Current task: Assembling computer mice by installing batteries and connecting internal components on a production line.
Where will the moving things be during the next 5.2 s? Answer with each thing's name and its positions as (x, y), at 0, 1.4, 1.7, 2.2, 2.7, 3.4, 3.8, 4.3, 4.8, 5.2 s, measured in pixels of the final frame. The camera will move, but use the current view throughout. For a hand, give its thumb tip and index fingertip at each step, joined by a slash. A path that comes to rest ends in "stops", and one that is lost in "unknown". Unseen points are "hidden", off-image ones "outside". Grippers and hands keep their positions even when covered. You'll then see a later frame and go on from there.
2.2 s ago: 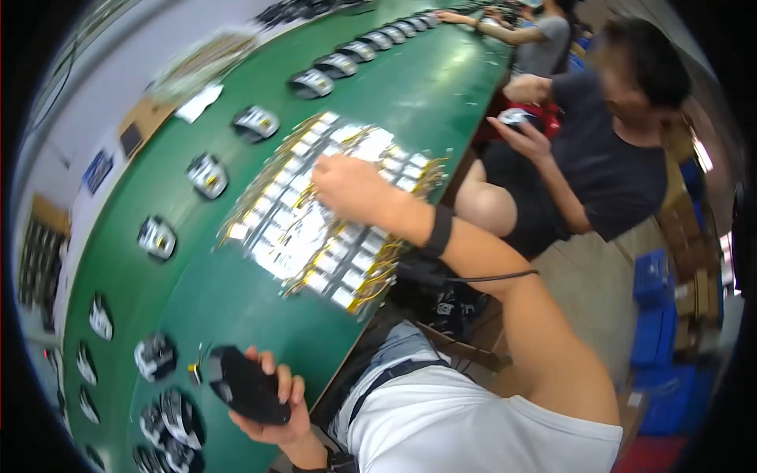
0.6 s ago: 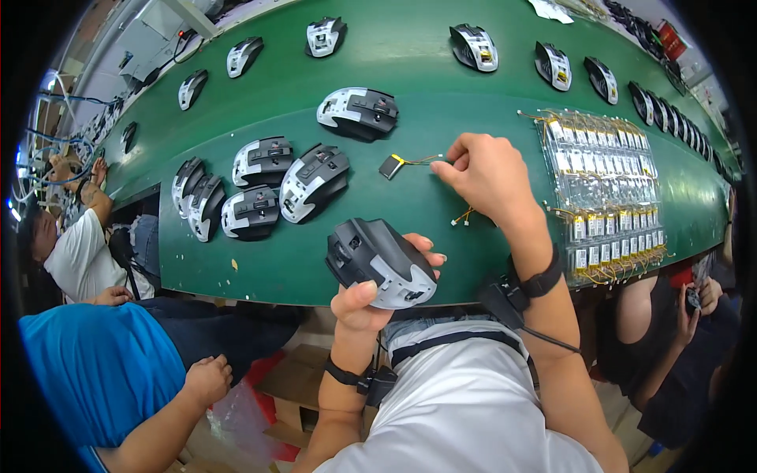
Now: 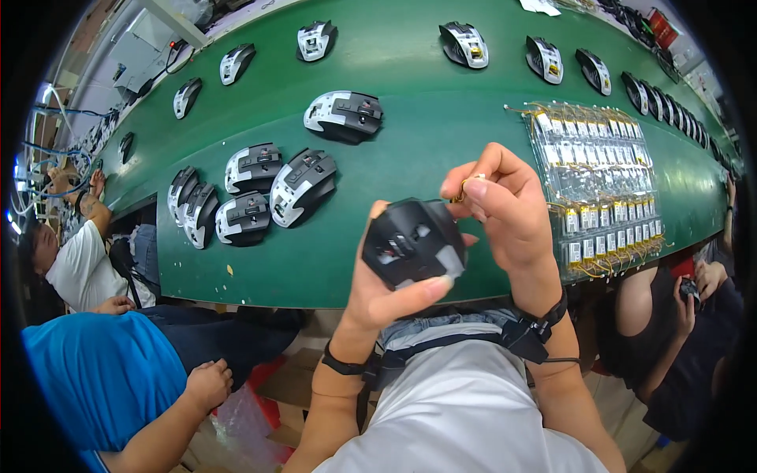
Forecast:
black and silver mouse: (413, 244) (435, 223) (437, 224) (433, 222) (430, 205) (416, 220) (478, 213) (427, 121) (403, 124) (374, 121)
small battery with wire lead: (459, 194) hidden hidden hidden hidden hidden hidden (506, 161) (473, 113) (468, 146)
left hand: (445, 282)/(420, 218) (374, 178)/(447, 173) (381, 182)/(455, 179) (374, 183)/(444, 173) (364, 181)/(442, 146) (417, 254)/(411, 145) (492, 228)/(473, 147) (359, 88)/(430, 83) (345, 103)/(398, 86) (323, 104)/(373, 84)
right hand: (470, 180)/(474, 178) (491, 258)/(490, 254) (484, 258)/(485, 253) (487, 257)/(483, 251) (497, 267)/(489, 256) (464, 250)/(449, 244) (523, 232)/(500, 214) (551, 133)/(527, 111) (456, 114)/(462, 69) (430, 108)/(441, 71)

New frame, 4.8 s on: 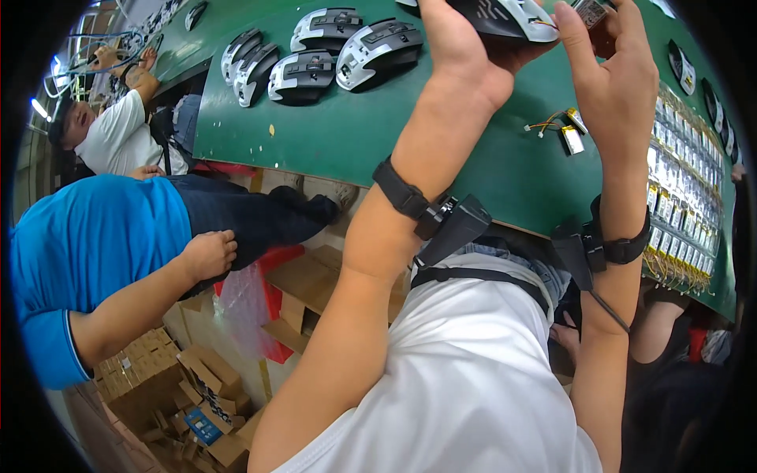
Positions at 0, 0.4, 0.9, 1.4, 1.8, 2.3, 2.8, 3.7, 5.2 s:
black and silver mouse: (503, 17) (471, 5) (473, 24) (494, 76) (503, 83) (517, 105) (571, 109) (524, 85) (498, 58)
small battery with wire lead: (590, 13) (579, 40) (559, 80) (535, 124) (529, 137) (540, 132) (603, 148) (567, 124) (538, 77)
left hand: outside outside outside (426, 20)/(521, 23) (456, 21)/(537, 46) (472, 33)/(539, 62) (518, 19)/(590, 68) (466, 24)/(536, 38) (435, 1)/(523, 19)
right hand: (567, 18)/outside outside (534, 84)/(542, 36) (537, 157)/(554, 125) (544, 162)/(544, 131) (556, 175)/(572, 162) (593, 202)/(624, 178) (585, 146)/(594, 141) (558, 107)/(570, 87)

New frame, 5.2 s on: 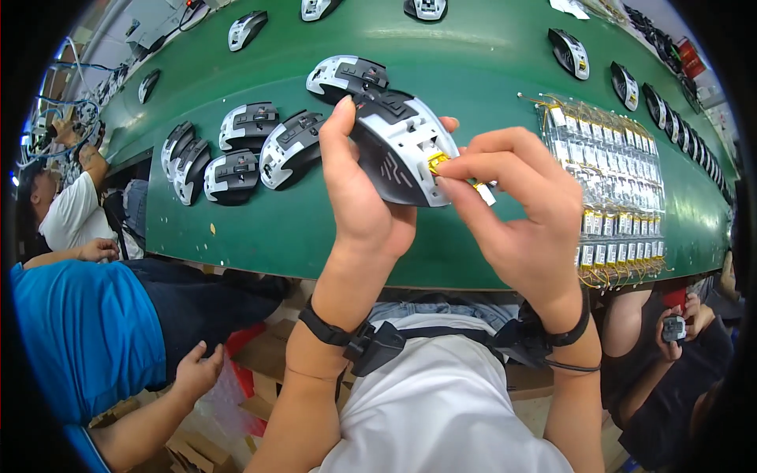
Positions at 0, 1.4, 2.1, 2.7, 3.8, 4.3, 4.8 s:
black and silver mouse: (400, 148) (421, 110) (432, 62) hidden (391, 109) (426, 138) (471, 109)
small battery with wire lead: (436, 162) (463, 106) (461, 48) hidden (446, 162) (459, 186) (531, 122)
left hand: (336, 105)/(422, 98) (346, 57)/(436, 61) (380, 13)/(447, 25) (336, 207)/(350, 202) (313, 55)/(429, 19) (357, 102)/(451, 71) (415, 154)/(427, 119)
right hand: (458, 186)/(464, 168) (492, 165)/(471, 126) (493, 119)/(463, 71) (353, 293)/(356, 200) (490, 207)/(491, 157) (465, 195)/(449, 170) (472, 136)/(480, 64)

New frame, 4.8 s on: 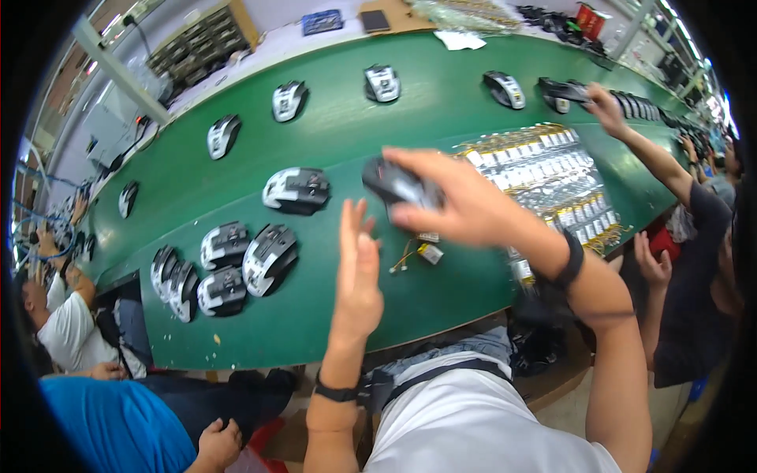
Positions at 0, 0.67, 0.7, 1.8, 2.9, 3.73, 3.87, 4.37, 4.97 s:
black and silver mouse: (402, 187) (493, 97) stops
black and silver mouse: (381, 83) (396, 73) (396, 75) (338, 277) (378, 269) (381, 273) (376, 272) (390, 272) (384, 279)
small battery with wire lead: (457, 174) (498, 102) stops
small battery with wire lead: (431, 252) (431, 252) (431, 252) hidden (410, 228) (422, 278) (424, 286) (431, 288) (426, 296)
left hand: (369, 236)/(373, 201) (314, 291)/(315, 270) (317, 291)/(317, 269) (334, 279)/(347, 242) (361, 281)/(401, 230) (378, 298)/(411, 245) (370, 297)/(406, 241) (390, 294)/(414, 245) (368, 294)/(411, 249)
right hand: (410, 206)/(402, 142) (378, 79)/(387, 72) (382, 78)/(387, 73) (423, 249)/(417, 244) (437, 246)/(432, 230) (443, 254)/(441, 250) (442, 264)/(441, 257) (443, 259)/(446, 252) (443, 267)/(448, 259)

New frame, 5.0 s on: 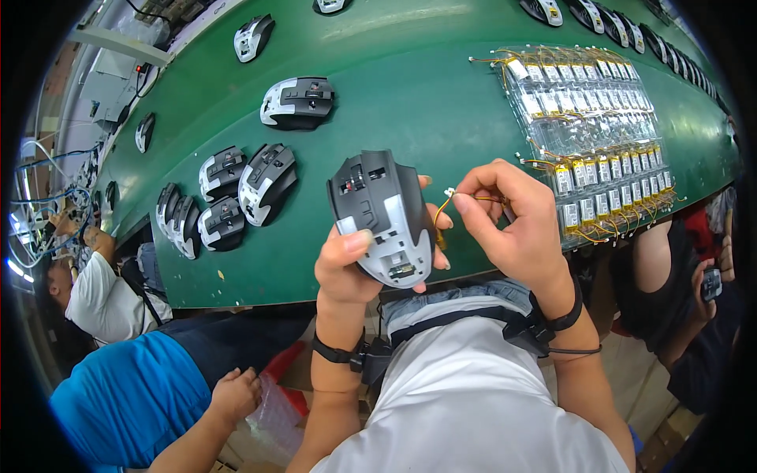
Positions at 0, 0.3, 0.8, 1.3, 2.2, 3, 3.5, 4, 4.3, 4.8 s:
black and silver mouse: (382, 219) (364, 218) (385, 229) (383, 213) (347, 213) (429, 184) (395, 178) (390, 165) (384, 171) (393, 178)
small battery with wire lead: (440, 239) (420, 243) (451, 221) hidden hidden hidden hidden (504, 196) (493, 206) hidden
left hand: (359, 239)/(424, 178) (326, 236)/(410, 174) (368, 263)/(424, 195) (366, 244)/(420, 184) (354, 252)/(366, 161) (442, 213)/(447, 181) (402, 186)/(409, 179) (364, 151)/(408, 120) (357, 153)/(409, 127) (369, 141)/(429, 153)
right hand: (462, 203)/(470, 195) (458, 208)/(463, 197) (465, 182)/(462, 177) (451, 188)/(451, 179) (436, 179)/(436, 174) (481, 158)/(478, 160) (485, 145)/(479, 151) (471, 194)/(472, 186) (460, 207)/(463, 198) (459, 206)/(449, 196)

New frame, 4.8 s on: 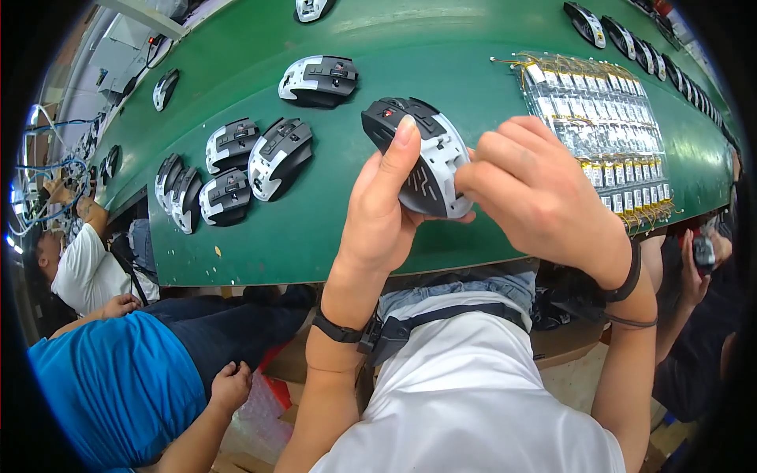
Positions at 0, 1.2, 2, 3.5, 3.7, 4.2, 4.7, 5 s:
black and silver mouse: (418, 157) (375, 176) (400, 170) (409, 164) (392, 156) (410, 153) (406, 28) (438, 22)
small battery with wire lead: hidden hidden (521, 160) (446, 188) (429, 165) (445, 171) (442, 49) (448, 30)
left hand: (401, 117)/(453, 138) (395, 213)/(377, 112) (377, 163)/(428, 139) (383, 144)/(434, 134) (356, 139)/(408, 121) (378, 126)/(434, 126) outside/(414, 14) (439, 9)/(413, 17)
right hand: (479, 193)/(474, 180) (439, 213)/(427, 204) (520, 164)/(513, 133) (468, 207)/(474, 192) (448, 203)/(447, 185) (476, 216)/(453, 192) (507, 209)/(500, 183) (483, 204)/(480, 185)

